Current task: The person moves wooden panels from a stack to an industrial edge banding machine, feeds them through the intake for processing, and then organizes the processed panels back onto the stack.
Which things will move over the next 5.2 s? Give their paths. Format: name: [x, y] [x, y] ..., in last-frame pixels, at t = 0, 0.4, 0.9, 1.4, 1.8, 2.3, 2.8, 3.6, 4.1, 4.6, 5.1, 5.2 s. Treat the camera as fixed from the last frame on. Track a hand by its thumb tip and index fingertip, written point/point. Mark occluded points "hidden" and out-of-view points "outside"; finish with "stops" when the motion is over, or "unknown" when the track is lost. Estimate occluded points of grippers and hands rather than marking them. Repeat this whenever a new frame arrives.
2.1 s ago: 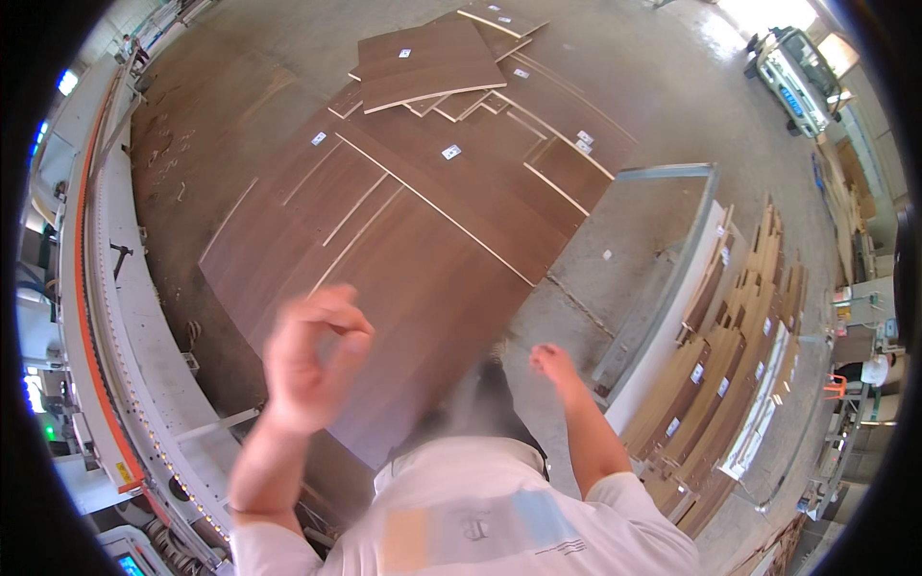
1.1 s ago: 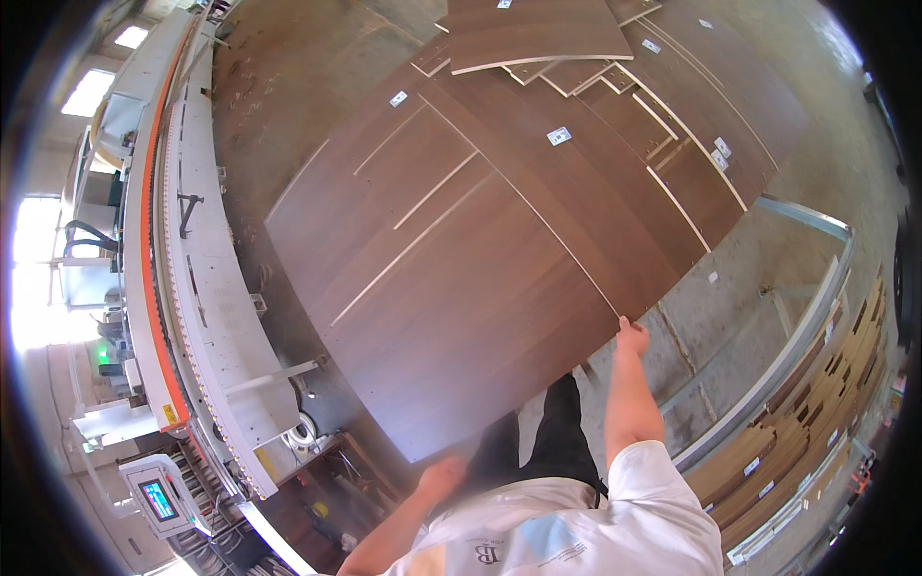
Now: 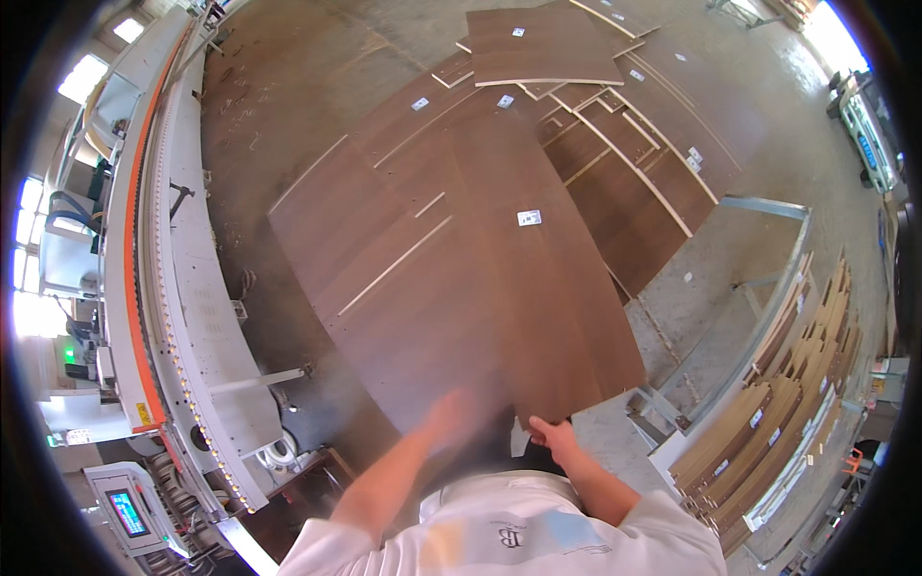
long rectangular brown panel: [536, 248] [538, 286] [438, 364] [343, 438] [304, 445] [264, 433] [251, 424] [226, 383] [175, 232] stops
left hand: [467, 404]/[471, 398] [487, 297]/[502, 298] [421, 421]/[426, 406] [371, 485]/[370, 480] [367, 491]/[367, 480] [282, 490]/[280, 481] [257, 480]/[249, 485] [233, 436]/[229, 439] [329, 469]/[331, 461] [323, 447]/[327, 442] [421, 466]/[422, 462] [437, 465]/[437, 459]
right hand: [534, 419]/[536, 416] [554, 476]/[558, 466] [570, 468]/[574, 455] [528, 447]/[524, 446] [446, 441]/[450, 434] [346, 422]/[365, 418] [305, 392]/[335, 380] [274, 337]/[299, 323] [396, 451]/[413, 454] [471, 506]/[468, 513] [530, 500]/[529, 500] [535, 498]/[535, 497]

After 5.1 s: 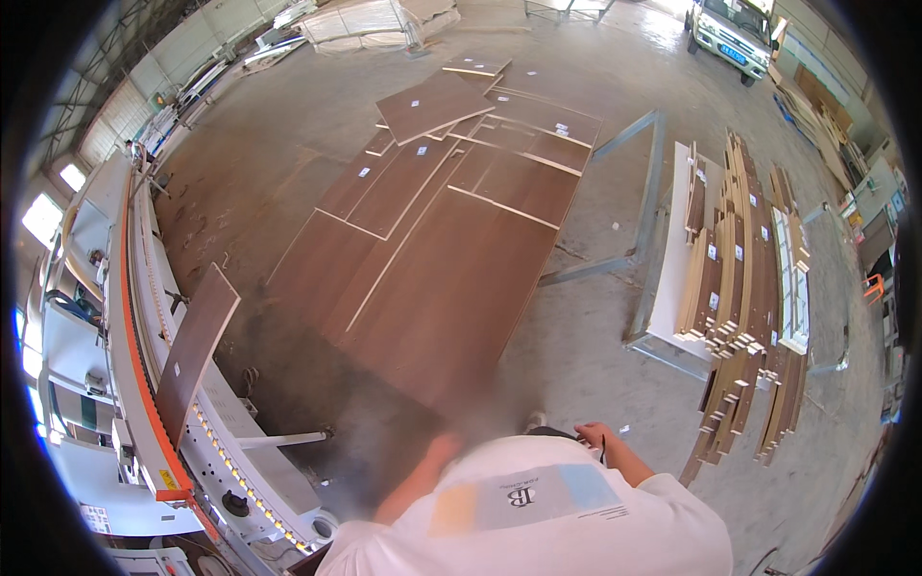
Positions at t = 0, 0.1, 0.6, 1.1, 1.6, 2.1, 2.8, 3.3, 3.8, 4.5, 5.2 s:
square brown panel: [432, 105] [432, 105] [432, 105] [432, 105] [432, 105] [432, 105] [442, 112] [463, 135] [467, 151] [443, 288] [373, 462]
left hand: [460, 439]/[460, 439] [472, 425]/[471, 424] [465, 398]/[464, 398] [483, 327]/[482, 329] [495, 311]/[490, 317] [426, 173]/[426, 176] [418, 155]/[416, 158] [445, 199]/[449, 199] [439, 247]/[441, 247] [445, 403]/[442, 400] [443, 542]/[432, 532]
right hand: [573, 425]/[575, 433] [577, 420]/[578, 427] [575, 360]/[578, 363] [563, 266]/[565, 271] [513, 211]/[518, 220] [504, 197]/[510, 205] [507, 197]/[512, 207] [504, 195]/[508, 209] [563, 181]/[541, 185] [552, 271]/[561, 287] [490, 359]/[493, 370]

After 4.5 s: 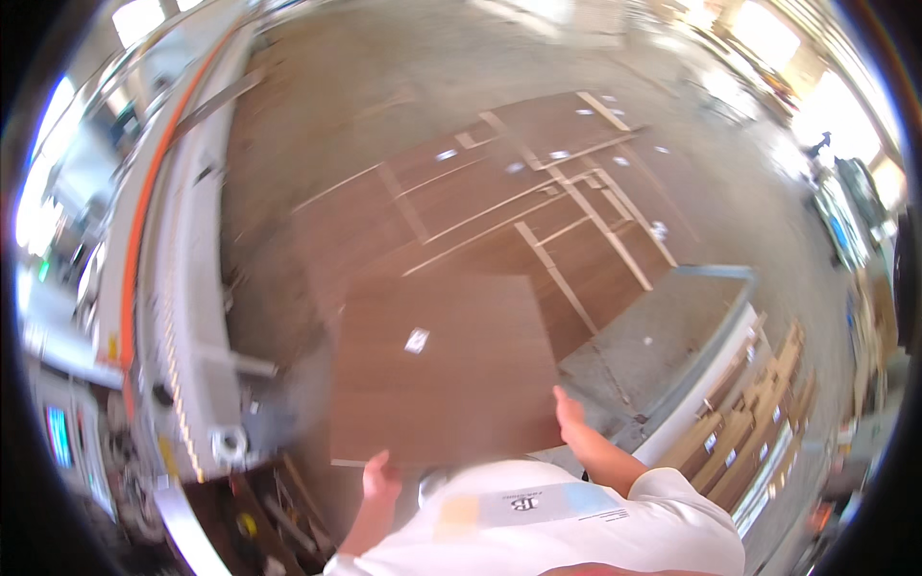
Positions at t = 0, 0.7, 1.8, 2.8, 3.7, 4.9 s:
square brown panel: [439, 367] [302, 467] [180, 455] [164, 385] [159, 242] [159, 242]
left hand: [385, 457]/[385, 451] [319, 559]/[315, 545] [218, 515]/[216, 510] [234, 490]/[238, 483] [282, 474]/[289, 469] [400, 439]/[400, 439]
right hand: [558, 388]/[557, 402] [448, 444]/[445, 449] [251, 467]/[261, 466] [227, 406]/[235, 407] [441, 510]/[445, 507] [516, 470]/[518, 466]

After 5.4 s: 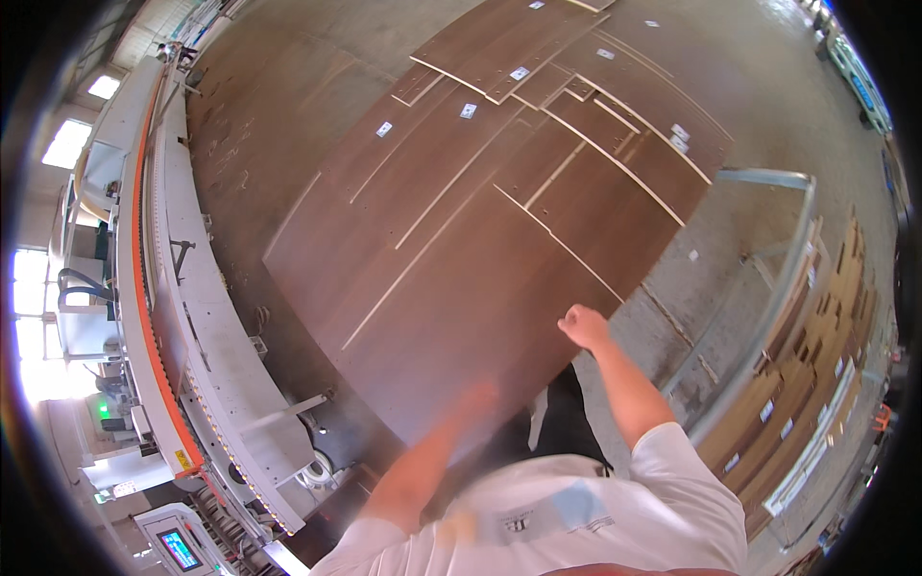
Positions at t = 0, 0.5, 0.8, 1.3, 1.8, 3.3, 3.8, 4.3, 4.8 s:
large brown panel with drilled holes: [497, 40] [497, 40] [493, 54] [515, 51] [519, 103] [428, 334] [436, 312] stops
long narrow brown strip: [556, 42] [556, 42] [556, 42] [556, 42] [556, 42] [585, 405] [621, 410] [696, 434] [756, 530]
short narrow brown strip: [586, 4] [586, 4] [586, 4] [586, 4] [586, 4] [586, 4] [509, 241] [532, 244] [696, 408]
left hand: [491, 400]/[495, 396] [487, 191]/[490, 196] [476, 101]/[475, 110] [492, 104]/[492, 110] [524, 201]/[526, 208] [468, 373]/[468, 363] [548, 254]/[541, 238] [539, 255]/[533, 239] [612, 413]/[623, 379]
right hand: [563, 322]/[571, 319] [570, 238]/[592, 228] [564, 243]/[588, 234] [564, 244]/[587, 237] [571, 228]/[590, 226] [597, 498]/[613, 499] [562, 545]/[580, 549] [568, 545]/[583, 549] [632, 552]/[635, 559]

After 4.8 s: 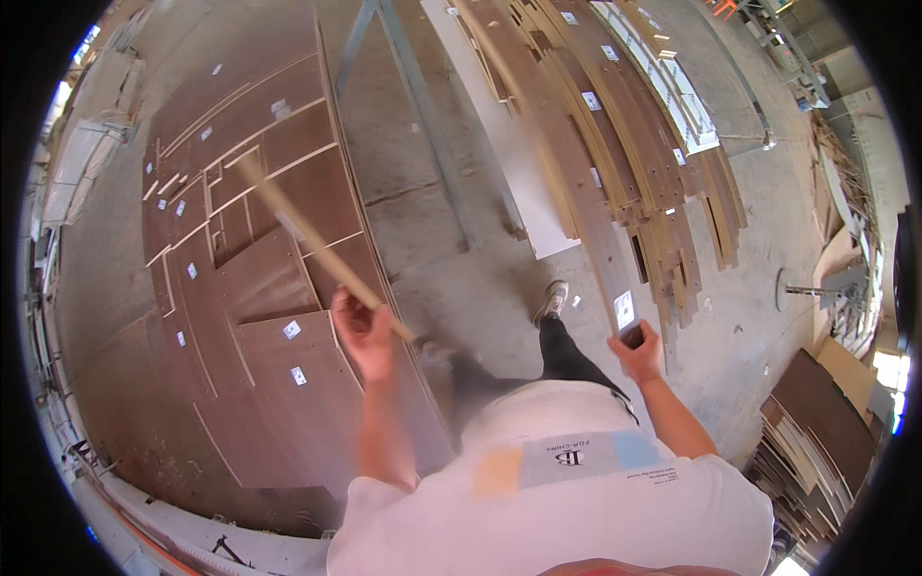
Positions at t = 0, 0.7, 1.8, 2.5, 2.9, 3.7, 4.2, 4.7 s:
long narrow brown strip: [588, 194] [702, 132] [646, 72] [630, 86] [614, 84] hidden hidden hidden
short narrow brown strip: [326, 252] [556, 149] [566, 164] [566, 164] [566, 164] hidden hidden hidden
small rectangular brown panel: [281, 336] [281, 336] [281, 336] [281, 336] [281, 336] [281, 336] [283, 346] [369, 491]
left hand: [381, 309]/[347, 287] [580, 209]/[561, 185] [499, 309]/[477, 296] [518, 339]/[492, 335] [505, 367]/[493, 362] [515, 460]/[511, 458] [546, 447]/[544, 443] [533, 484]/[531, 482]
right hand: [611, 339]/[627, 337] [684, 267]/[691, 271] [645, 166]/[664, 153] [641, 168]/[651, 156] [631, 176]/[631, 163] [350, 344]/[332, 313] [330, 346]/[311, 320] [416, 468]/[385, 463]

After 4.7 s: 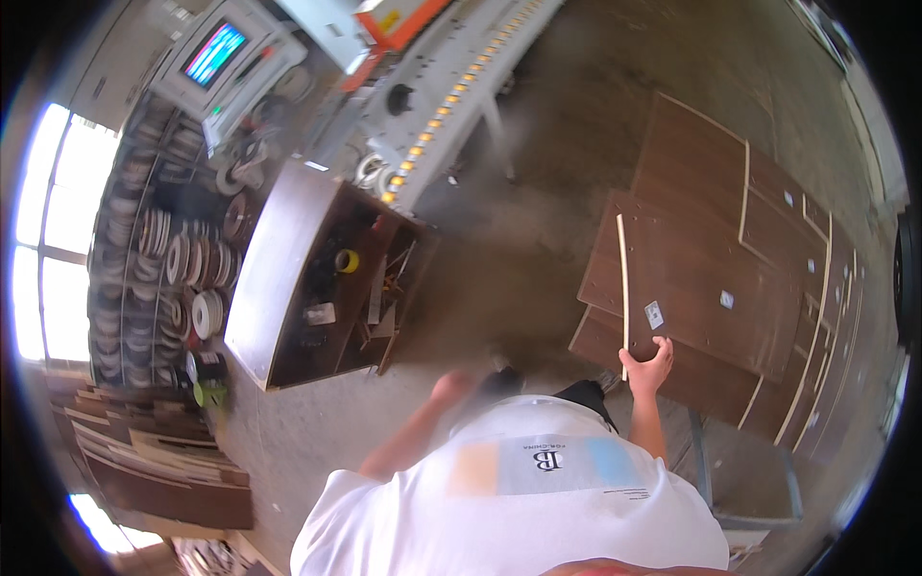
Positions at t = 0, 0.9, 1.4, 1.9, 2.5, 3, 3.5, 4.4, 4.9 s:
small rectangular brown panel: [644, 288] [363, 129] [378, 136] [386, 137] [380, 133] [380, 134] [377, 125] [378, 124] [380, 106]
air blow gun with long nozzle: hidden [246, 140] [246, 140] [242, 142] [249, 170] [273, 183] [280, 208] [301, 217] [334, 191]
left hand: [473, 387]/[470, 379] [399, 328]/[400, 327] [307, 192]/[308, 192] [262, 145]/[258, 152] [261, 196]/[253, 199] [298, 207]/[292, 210] [306, 224]/[305, 230] [324, 241]/[318, 244] [351, 218]/[344, 220]
right hand: [625, 351]/[656, 337] [412, 164]/[410, 134] [421, 165]/[419, 134] [425, 167]/[422, 131] [423, 167]/[420, 130] [423, 169]/[422, 130] [406, 153]/[418, 131] [410, 152]/[405, 122] [408, 129]/[403, 105]

